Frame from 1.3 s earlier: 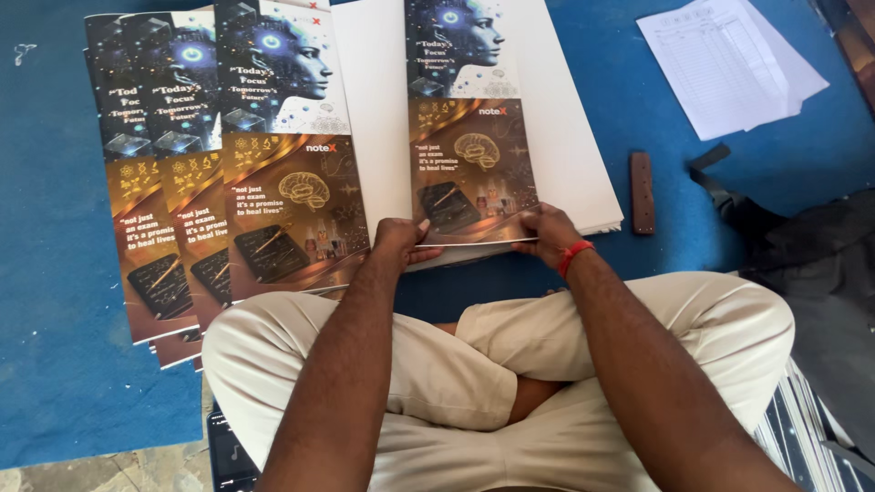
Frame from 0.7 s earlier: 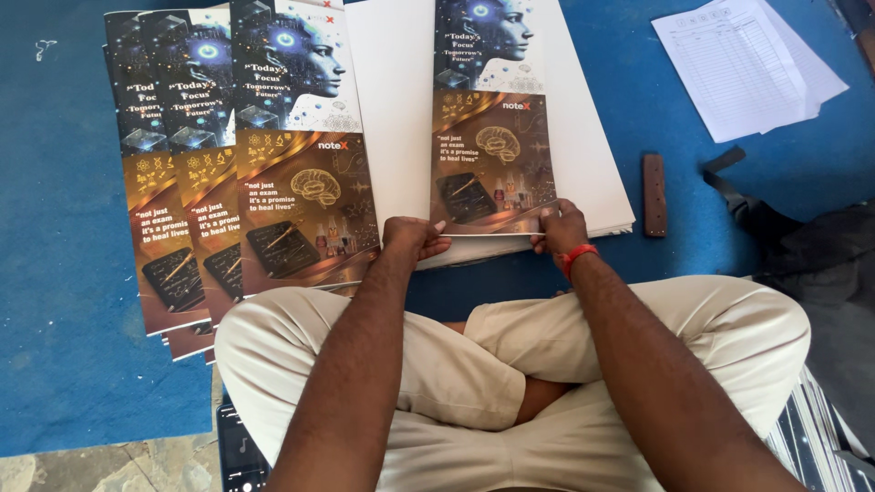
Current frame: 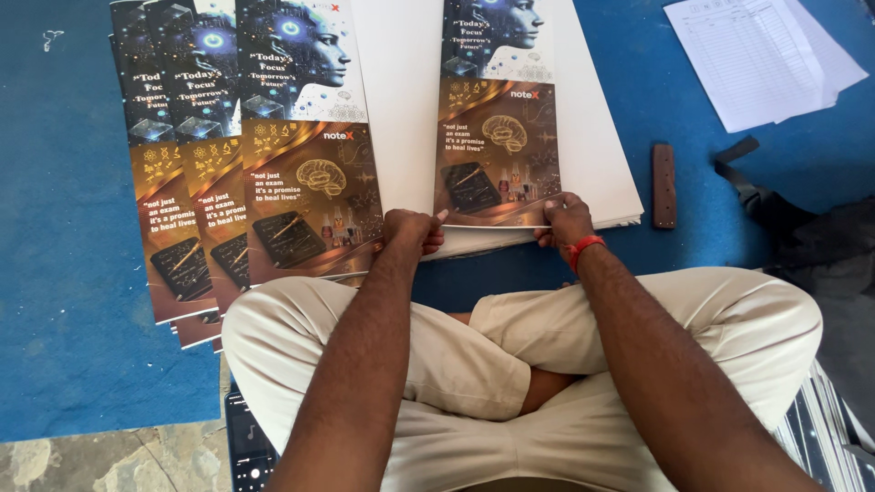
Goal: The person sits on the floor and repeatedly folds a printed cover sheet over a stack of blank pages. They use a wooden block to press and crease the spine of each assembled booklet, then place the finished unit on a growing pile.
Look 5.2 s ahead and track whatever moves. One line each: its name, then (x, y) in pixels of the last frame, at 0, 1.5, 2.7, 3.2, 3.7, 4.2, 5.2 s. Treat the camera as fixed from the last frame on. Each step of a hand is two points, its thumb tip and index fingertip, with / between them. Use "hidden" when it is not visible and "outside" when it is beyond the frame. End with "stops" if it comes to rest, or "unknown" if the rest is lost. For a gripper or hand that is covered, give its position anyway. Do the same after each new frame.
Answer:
folded noteX booklet: (496, 90) (493, 65) (228, 129) (220, 142) stops
noteX booklet with blank pages: (581, 109) (581, 109) (581, 109) (581, 109) (581, 109) (482, 123) (487, 107)
left hand: (443, 217)/(435, 227) (440, 228)/(431, 192) (452, 225)/(434, 194) (451, 225)/(435, 194) (437, 213)/(400, 188) (445, 225)/(410, 193) (460, 211)/(446, 183)
right hand: (548, 201)/(547, 199) (561, 187)/(569, 159) (325, 241)/(325, 227) (503, 190)/(499, 182) (597, 198)/(617, 174) (605, 188)/(631, 159) (553, 156)/(549, 147)

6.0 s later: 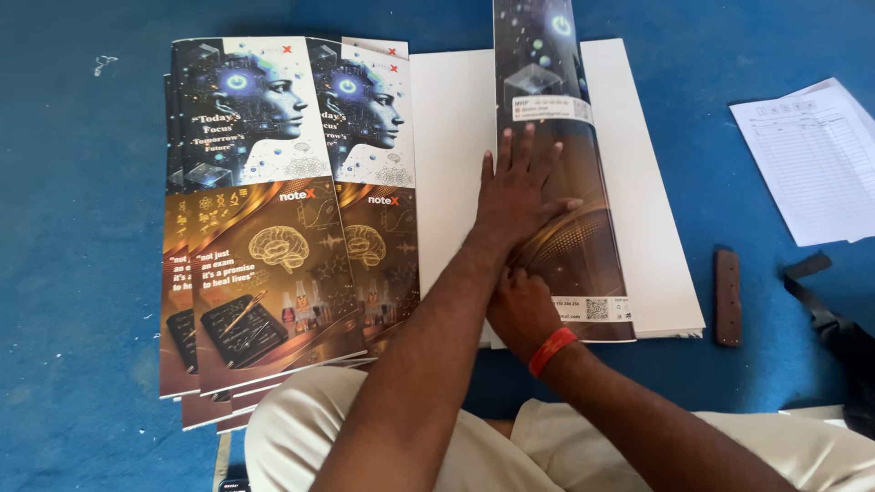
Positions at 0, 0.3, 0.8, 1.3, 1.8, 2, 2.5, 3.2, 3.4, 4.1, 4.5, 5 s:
noteX booklet with blank pages: (558, 157) (546, 155) (538, 161) (537, 166) (534, 167) (534, 170) (532, 172) (534, 171) stops
brown wooden block: (727, 297) (727, 297) (727, 297) (727, 297) (727, 297) (727, 297) (727, 297) (727, 297) (727, 297) (727, 297) (736, 309) (652, 198)
left hand: (578, 205)/(555, 143) (567, 215)/(541, 158) (556, 218)/(532, 164) (488, 172)/(480, 177) (482, 174)/(455, 179) (476, 178)/(456, 180) (476, 184)/(459, 184) (498, 205)/(500, 169) (512, 211)/(502, 178) (502, 212)/(509, 177) stops
right hand: (498, 302)/(500, 292) (534, 286)/(521, 277) (534, 171)/(547, 124) (516, 190)/(538, 134) (512, 194)/(534, 137) (511, 197)/(533, 138) (512, 198)/(532, 141) (514, 198)/(533, 139) (522, 198)/(538, 143) (682, 253)/(699, 221) (718, 310)/(760, 281) (666, 196)/(659, 190)

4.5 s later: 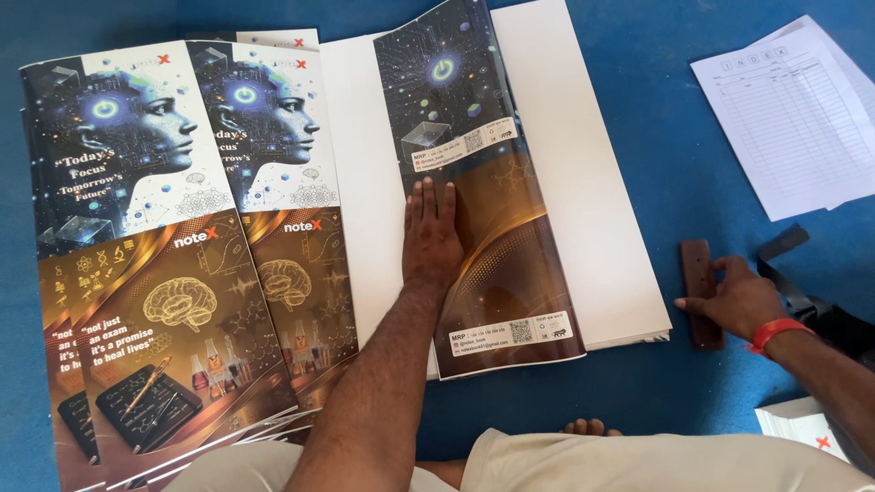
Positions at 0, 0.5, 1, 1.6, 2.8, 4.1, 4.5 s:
brown wooden block: (700, 292) (592, 189) (494, 173) (509, 155) (557, 191) (579, 234) (585, 249)
right hand: (680, 302)/(721, 265) (613, 194)/(606, 186) (511, 197)/(491, 173) (519, 167)/(507, 153) (577, 199)/(553, 184) (606, 241)/(577, 226) (610, 254)/(583, 239)

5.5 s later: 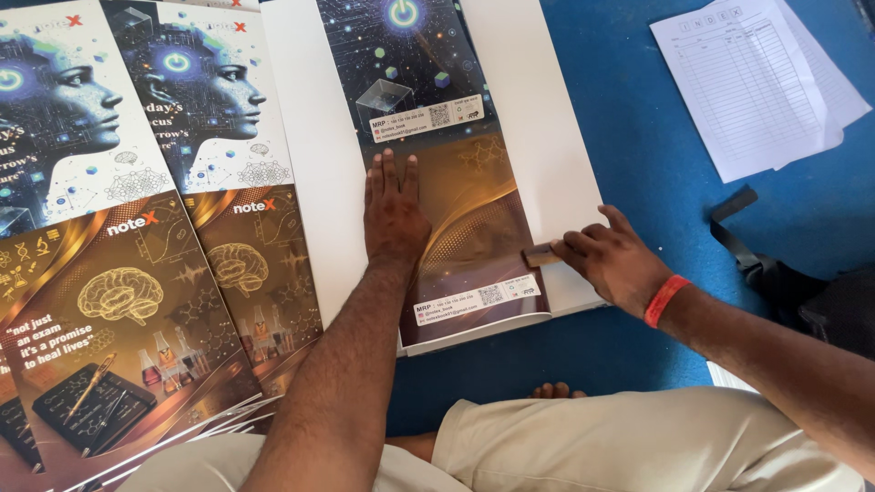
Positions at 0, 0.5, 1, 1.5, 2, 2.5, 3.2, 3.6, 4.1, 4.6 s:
noteX booklet with blank pages: (440, 148) (437, 150) (436, 151) (438, 148) (412, 171) (406, 184) stops
brown wooden block: (567, 249) (574, 275) (579, 299) (591, 315) (536, 225) (524, 203) (502, 154) (497, 135) (492, 108) (486, 93)
left hand: (409, 200)/(408, 156) (410, 198)/(406, 158) (405, 200)/(405, 159) (405, 204)/(407, 159) (380, 225)/(388, 184) (373, 239)/(379, 194) stops
right hand: (586, 260)/(555, 240) (600, 287)/(560, 265) (602, 310)/(563, 291) (605, 322)/(578, 310) (560, 231)/(538, 206) (504, 256)/(500, 212) (482, 211)/(479, 165) (472, 209)/(472, 149) (476, 212)/(469, 124) (456, 179)/(466, 105)

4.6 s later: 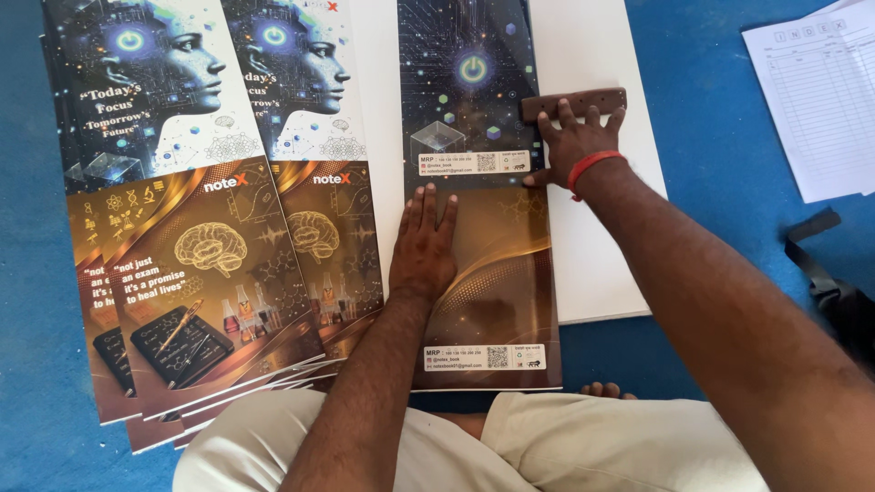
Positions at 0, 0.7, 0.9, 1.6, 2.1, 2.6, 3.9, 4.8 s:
noteX booklet with blank pages: (477, 186) (476, 189) (474, 190) (475, 195) (476, 193) (477, 188) (487, 204) (554, 206)
brown wooden block: (573, 104) (571, 74) (571, 68) (569, 41) (572, 18) (635, 41) (784, 256) (784, 256)
left hand: (434, 239)/(450, 195) (437, 241)/(450, 196) (437, 242)/(449, 197) (436, 244)/(447, 198) (436, 240)/(448, 199) (438, 238)/(450, 195) (504, 293)/(481, 259) (485, 296)/(481, 296)
right hand: (525, 186)/(543, 111) (551, 117)/(541, 84) (550, 109)/(541, 75) (546, 81)/(537, 48) (556, 59)/(544, 17) (624, 76)/(616, 36) (543, 307)/(545, 283) (583, 317)/(578, 295)

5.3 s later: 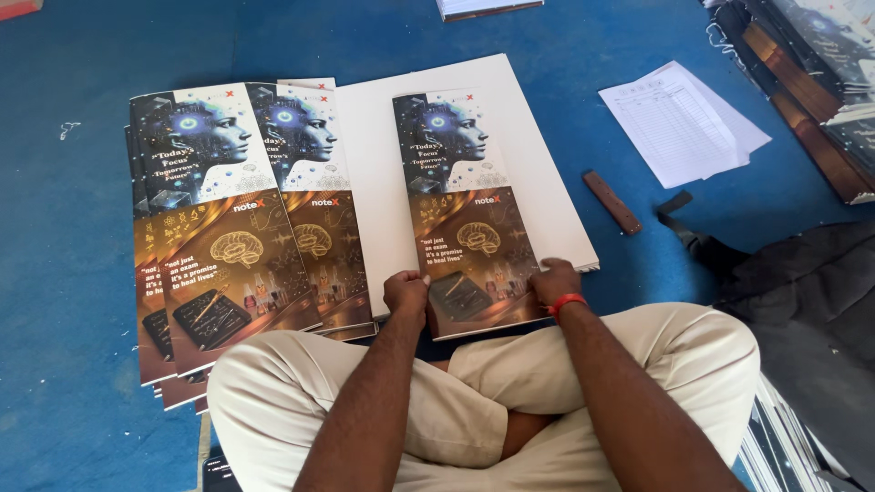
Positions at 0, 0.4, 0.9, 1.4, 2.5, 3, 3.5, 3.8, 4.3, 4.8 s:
noteX booklet with blank pages: (461, 202) (464, 192) (461, 180) (463, 175) (464, 82) (398, 83) (243, 98) (229, 179) (220, 188) (293, 193)
left hand: (428, 279)/(424, 276) (432, 271)/(418, 258) (441, 277)/(428, 284) (436, 272)/(419, 266) (396, 146)/(386, 138) (298, 94)/(280, 79) (192, 184)/(176, 173) (197, 273)/(184, 274) (212, 280)/(151, 259) (390, 204)/(361, 166)
right hand: (533, 280)/(543, 264) (521, 272)/(528, 252) (523, 257)/(535, 233) (515, 254)/(525, 234) (537, 134)/(557, 77) (471, 69)/(471, 21) (362, 169)/(374, 112) (425, 213)/(430, 177) (509, 234)/(515, 209) (523, 235)/(528, 209)

